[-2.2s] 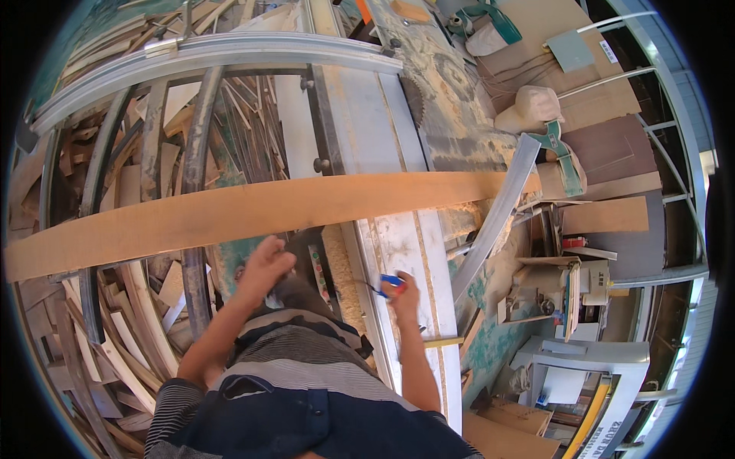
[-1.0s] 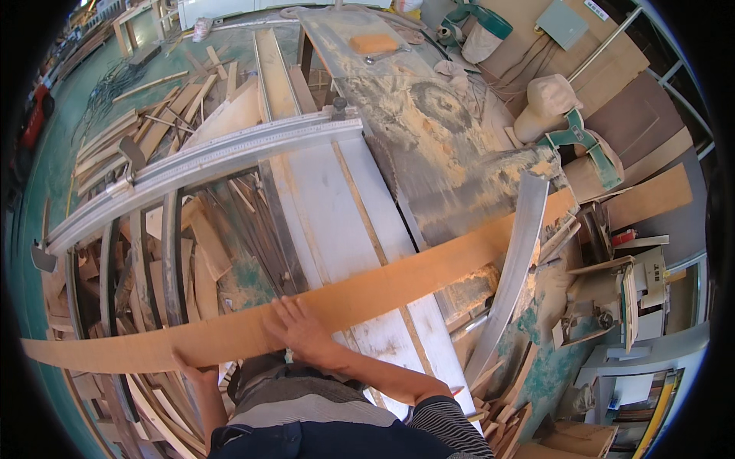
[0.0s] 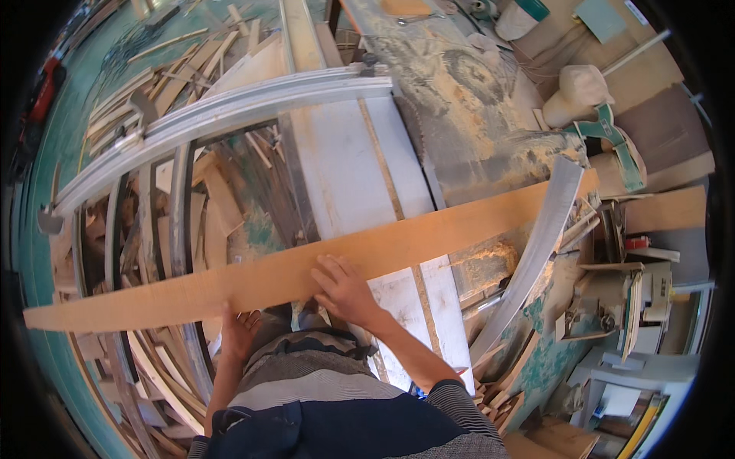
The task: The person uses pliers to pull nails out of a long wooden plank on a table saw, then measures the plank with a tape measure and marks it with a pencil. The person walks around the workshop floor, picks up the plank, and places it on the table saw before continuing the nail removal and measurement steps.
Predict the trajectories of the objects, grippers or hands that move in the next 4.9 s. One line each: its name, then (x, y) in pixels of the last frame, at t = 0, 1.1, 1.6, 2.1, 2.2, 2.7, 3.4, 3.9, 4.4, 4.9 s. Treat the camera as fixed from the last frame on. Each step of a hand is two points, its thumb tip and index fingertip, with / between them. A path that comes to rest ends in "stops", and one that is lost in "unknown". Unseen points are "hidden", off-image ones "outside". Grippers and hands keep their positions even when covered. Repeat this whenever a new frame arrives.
long wooden plank: (316, 267) (122, 339) stops
left hand: (229, 305)/(245, 301) (230, 391)/(206, 385) (236, 391)/(213, 386) (235, 396)/(215, 390) (236, 396)/(215, 389) (236, 397)/(217, 392) (231, 401)/(211, 399) (238, 403)/(217, 399) stops
right hand: (325, 296)/(320, 271) (299, 352)/(294, 345) (305, 372)/(298, 368) (305, 358)/(302, 351) (316, 353)/(315, 345) (342, 348)/(349, 341) (353, 382)/(356, 382) (364, 364)/(366, 360) (342, 332)/(342, 328) (340, 321)/(344, 321)

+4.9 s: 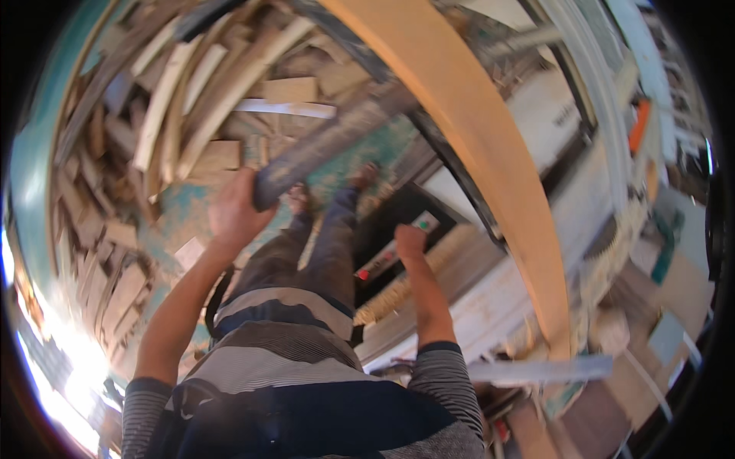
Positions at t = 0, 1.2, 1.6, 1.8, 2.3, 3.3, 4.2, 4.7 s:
left hand: (278, 201)/(260, 175) (270, 199)/(251, 170) (272, 195)/(252, 167) (270, 193)/(249, 162) (264, 185)/(245, 151) (261, 195)/(239, 156) (282, 159)/(274, 120) (270, 245)/(280, 249)
right hand: (401, 235)/(402, 238) (402, 230)/(404, 233) (339, 249)/(341, 249) (341, 252)/(341, 250) (346, 254)/(346, 254) (331, 284)/(337, 283) (176, 233)/(179, 234) (178, 300)/(182, 298)

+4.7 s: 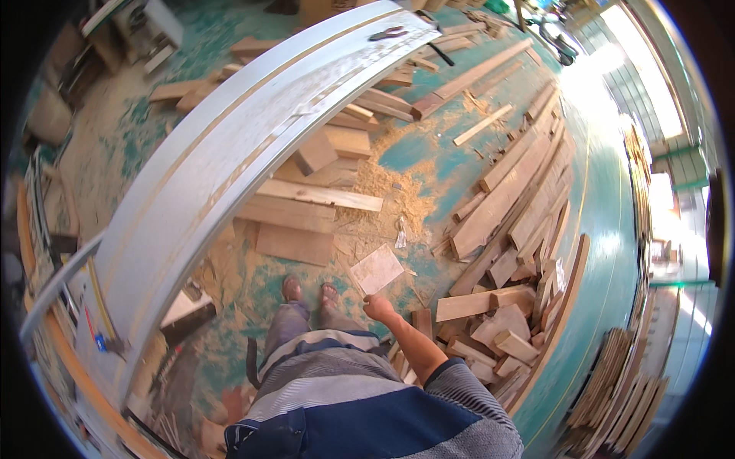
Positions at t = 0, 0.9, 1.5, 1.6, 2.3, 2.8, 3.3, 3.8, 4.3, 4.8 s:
left hand: (245, 389)/(238, 383) (384, 208)/(375, 208) (414, 151)/(408, 152) (425, 123)/(419, 123) (458, 88)/(453, 91) (458, 77)/(454, 80) (433, 38)/(429, 41) (388, 13)/(384, 16) (376, 34)/(376, 39) (394, 33)/(388, 35)
right hand: (365, 308)/(365, 300) (434, 309)/(433, 311) (509, 192)/(506, 195) (508, 187)/(505, 190) (518, 122)/(517, 125) (497, 56)/(494, 57) (461, 30)/(460, 32) (414, 7)/(413, 10) outside outside

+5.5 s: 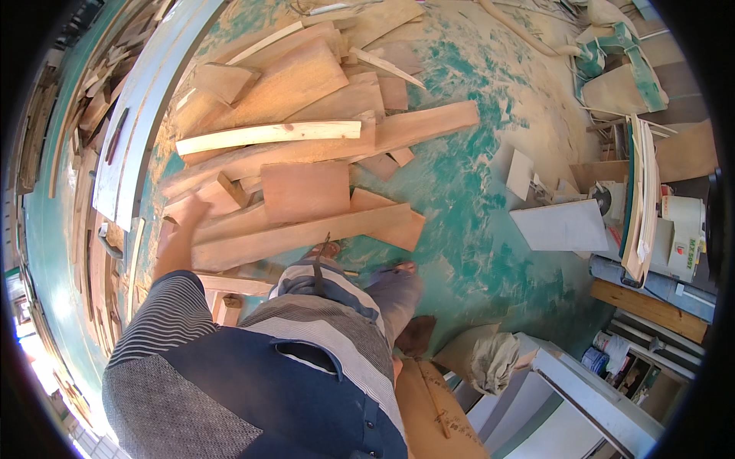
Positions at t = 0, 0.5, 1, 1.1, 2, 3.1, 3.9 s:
left hand: (205, 204)/(188, 191) (416, 232)/(404, 230) (415, 231)/(405, 233) (416, 211)/(410, 216) (507, 73)/(499, 72) (554, 22)/(549, 20) outside
right hand: (389, 354)/(387, 354) (493, 303)/(491, 301) (530, 247)/(528, 245) (533, 236)/(530, 235) (569, 90)/(565, 90) (582, 84)/(579, 86) (579, 42)/(578, 44)

